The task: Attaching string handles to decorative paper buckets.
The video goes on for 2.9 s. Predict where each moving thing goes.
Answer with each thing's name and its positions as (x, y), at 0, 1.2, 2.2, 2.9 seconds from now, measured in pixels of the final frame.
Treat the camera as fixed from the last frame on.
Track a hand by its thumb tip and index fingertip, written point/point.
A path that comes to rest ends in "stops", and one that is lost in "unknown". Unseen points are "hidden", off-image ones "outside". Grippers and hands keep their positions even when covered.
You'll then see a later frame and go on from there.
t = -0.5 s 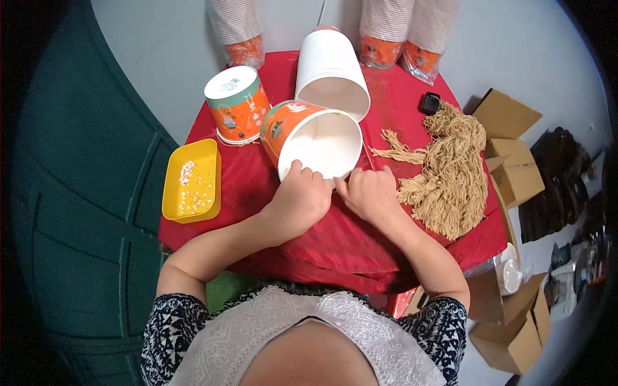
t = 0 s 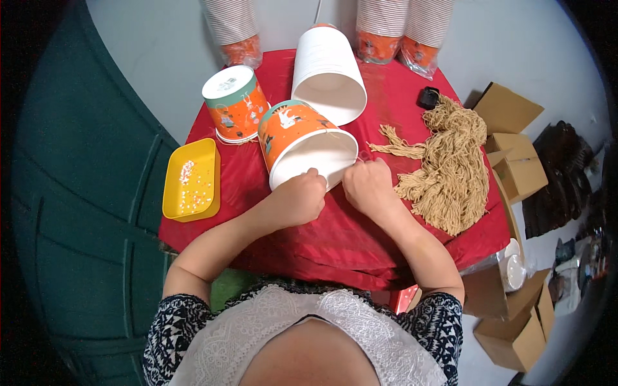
orange printed paper bucket: (306, 144) (291, 149) (295, 148) (290, 148)
single tan string: (346, 152) (301, 168) (307, 192) (303, 187)
left hand: (317, 196)/(314, 193) (327, 185)/(321, 184) (320, 192)/(317, 191) (314, 184)/(313, 183)
right hand: (350, 180)/(355, 184) (331, 187)/(331, 182) (328, 183)/(327, 177) (322, 190)/(325, 190)

